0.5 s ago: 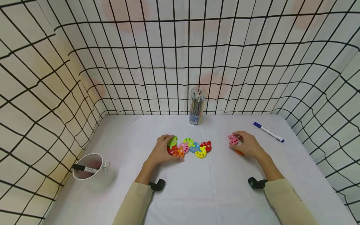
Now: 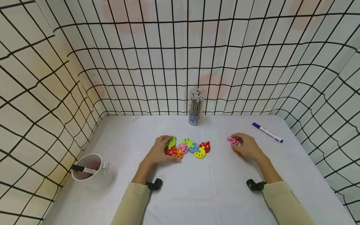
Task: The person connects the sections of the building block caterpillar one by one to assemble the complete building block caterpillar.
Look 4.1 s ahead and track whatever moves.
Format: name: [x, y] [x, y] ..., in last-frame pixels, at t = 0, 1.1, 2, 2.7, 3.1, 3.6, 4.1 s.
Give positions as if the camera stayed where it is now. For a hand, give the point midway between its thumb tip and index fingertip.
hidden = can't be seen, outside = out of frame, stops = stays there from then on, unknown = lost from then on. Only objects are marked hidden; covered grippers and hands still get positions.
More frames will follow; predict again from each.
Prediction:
pink caterpillar block: [233, 141] [219, 139] [210, 141] stops
right hand: [234, 141] [221, 140] [212, 142] [212, 142] [224, 143] [241, 145] [243, 151]

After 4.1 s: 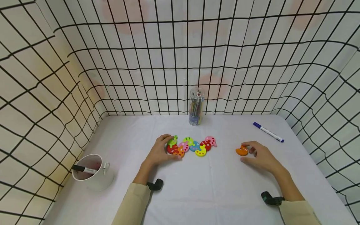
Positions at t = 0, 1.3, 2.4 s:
orange caterpillar block: [242, 151] [229, 148] [218, 145]
right hand: [244, 151] [231, 147] [219, 144]

